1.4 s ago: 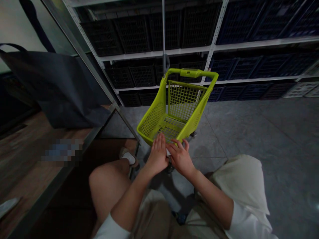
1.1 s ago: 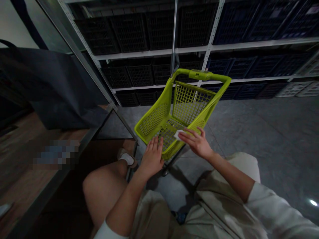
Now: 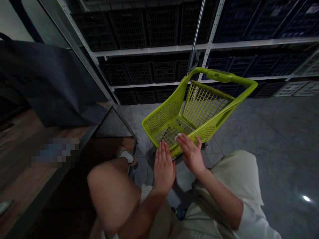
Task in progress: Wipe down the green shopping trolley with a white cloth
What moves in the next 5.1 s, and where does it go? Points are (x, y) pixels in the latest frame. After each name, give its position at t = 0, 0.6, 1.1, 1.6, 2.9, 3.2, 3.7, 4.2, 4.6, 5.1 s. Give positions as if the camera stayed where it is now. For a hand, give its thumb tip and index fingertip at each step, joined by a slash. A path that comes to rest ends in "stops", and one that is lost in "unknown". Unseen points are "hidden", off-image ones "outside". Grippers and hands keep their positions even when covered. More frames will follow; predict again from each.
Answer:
small white cloth: (178, 137) (191, 130) (204, 122) (200, 124) (193, 132) (181, 143) (180, 142) (189, 135) (201, 127) (194, 132)
left hand: (171, 160)/(167, 142) (175, 162)/(173, 144) (176, 162)/(174, 144) (177, 161)/(175, 144) (179, 161)/(178, 145) stops
right hand: (185, 149)/(176, 137) (196, 143)/(187, 131) (208, 132)/(200, 121) (208, 133)/(198, 124) (201, 144)/(191, 133) (196, 153)/(182, 143) (193, 157)/(180, 144) (197, 149)/(187, 136) (209, 138)/(200, 126) (205, 144)/(193, 132)

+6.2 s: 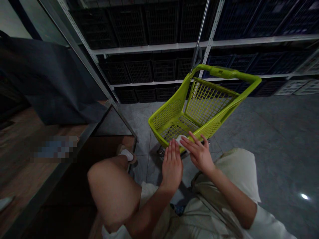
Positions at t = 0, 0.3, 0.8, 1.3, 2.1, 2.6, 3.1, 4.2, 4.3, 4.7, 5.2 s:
small white cloth: (180, 139) (194, 129) (198, 125) (194, 129) (192, 130) (198, 125) (194, 128) (196, 126) (199, 125) (185, 135) (180, 139)
right hand: (193, 149)/(181, 139) (200, 141)/(192, 129) (205, 136)/(197, 126) (202, 141)/(194, 130) (198, 142)/(190, 131) (205, 137)/(196, 125) (203, 139)/(193, 128) (206, 137)/(196, 127) (206, 136)/(198, 125) (198, 144)/(187, 134) (193, 147)/(182, 138)

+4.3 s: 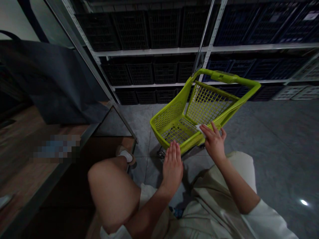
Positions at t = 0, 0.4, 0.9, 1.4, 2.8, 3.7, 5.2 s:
small white cloth: (199, 127) (185, 137) (180, 141) (179, 140) (201, 126) (191, 133) (179, 140)
right hand: (206, 138)/(198, 127) (198, 146)/(187, 136) (193, 149)/(182, 140) (189, 151)/(177, 141) (208, 137)/(200, 125) (201, 143)/(191, 132) (192, 150)/(180, 140)

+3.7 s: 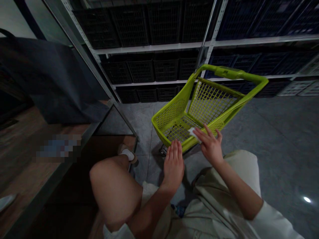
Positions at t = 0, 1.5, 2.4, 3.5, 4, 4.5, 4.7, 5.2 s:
small white cloth: (192, 131) (180, 139) (203, 123) (196, 128) (181, 140) (180, 139) (194, 130) (185, 136)
right hand: (203, 142)/(193, 131) (194, 149)/(181, 139) (209, 137)/(200, 123) (207, 140)/(195, 129) (192, 149)/(180, 141) (192, 152)/(180, 141) (204, 139)/(193, 130) (199, 145)/(186, 136)

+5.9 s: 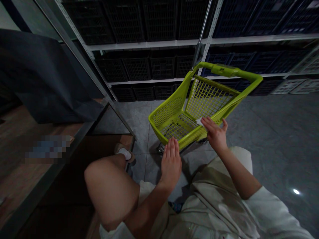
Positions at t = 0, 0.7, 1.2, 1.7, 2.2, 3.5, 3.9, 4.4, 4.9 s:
green shopping trolley: (194, 109) (195, 109) (195, 109) (193, 110) (187, 117) (183, 122) stops
small white cloth: (200, 121) (196, 123) (195, 124) (202, 121) (193, 137) (195, 131) (217, 117) (221, 112) (228, 108)
left hand: (178, 155)/(177, 140) (178, 155)/(177, 139) (179, 155)/(178, 140) (177, 152)/(176, 143) (192, 151)/(189, 135) (192, 153)/(195, 137) (191, 152)/(193, 136) stops
right hand: (207, 133)/(198, 121) (201, 138)/(193, 124) (202, 138)/(192, 125) (211, 132)/(202, 121) (200, 148)/(191, 136) (208, 145)/(195, 133) (222, 132)/(212, 118) (226, 130)/(217, 116) (231, 124)/(221, 110)

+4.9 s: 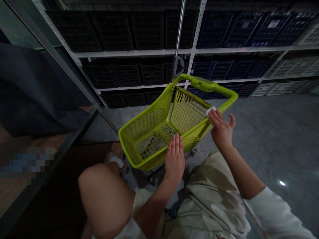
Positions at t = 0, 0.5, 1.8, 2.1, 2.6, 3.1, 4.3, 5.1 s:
small white cloth: (210, 111) (208, 111) (189, 123) (202, 115) (188, 125) (179, 131) (184, 129) (203, 115)
right hand: (214, 126)/(205, 114) (214, 123)/(205, 112) (197, 135)/(187, 125) (210, 125)/(200, 117) (201, 134)/(189, 126) (194, 140)/(181, 131) (199, 137)/(185, 128) (210, 128)/(200, 117)

